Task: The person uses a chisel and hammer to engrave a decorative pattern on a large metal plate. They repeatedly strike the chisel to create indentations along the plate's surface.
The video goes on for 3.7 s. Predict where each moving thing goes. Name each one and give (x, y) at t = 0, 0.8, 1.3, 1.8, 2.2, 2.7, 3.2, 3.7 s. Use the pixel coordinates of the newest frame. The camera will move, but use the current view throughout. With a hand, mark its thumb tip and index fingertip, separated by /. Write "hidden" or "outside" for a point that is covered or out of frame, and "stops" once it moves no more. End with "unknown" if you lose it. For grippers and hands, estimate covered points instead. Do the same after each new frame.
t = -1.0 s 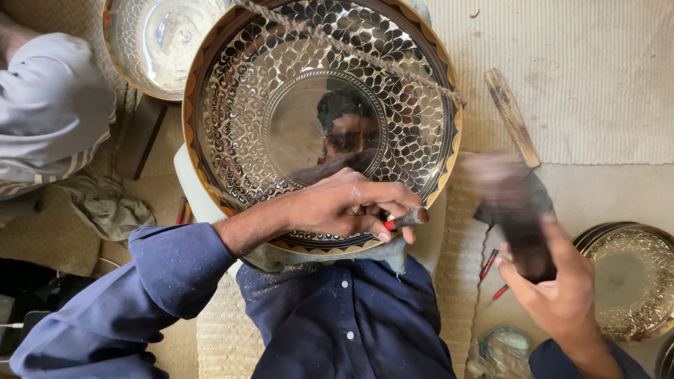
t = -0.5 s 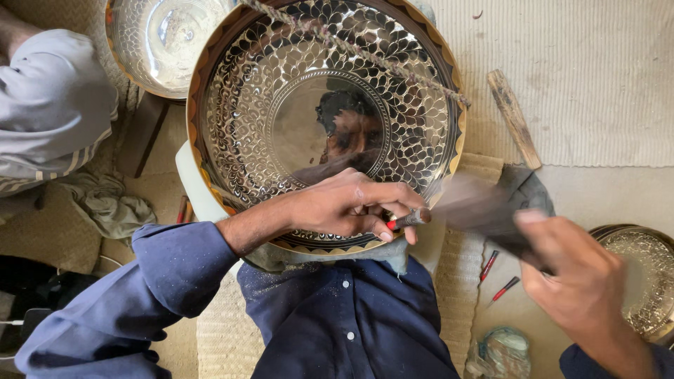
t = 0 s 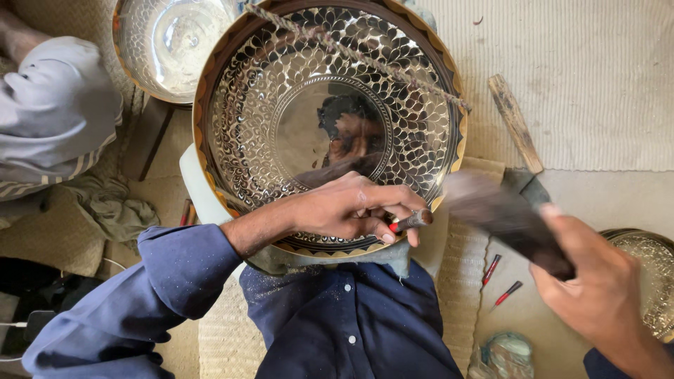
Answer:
dark wooden mallet block: (511, 223) (484, 220) (467, 191) (473, 168) (474, 181) (474, 186) (478, 186) (545, 137)
small metal chisel with red band: (410, 222) (405, 217) (401, 205) (399, 202) (400, 202) (400, 204) (400, 203) (396, 197)
left hand: (388, 234)/(429, 215) (388, 225)/(422, 207) (389, 222)/(413, 190) (391, 224)/(409, 189) (393, 223)/(411, 188) (390, 221)/(413, 187) (389, 222)/(412, 188) (392, 218)/(407, 184)
right hand: (531, 258)/(545, 206) (519, 254)/(529, 209) (500, 219)/(511, 173) (497, 212)/(503, 149) (507, 219)/(507, 153) (520, 224)/(495, 170) (520, 224)/(510, 156) (517, 207)/(535, 146)

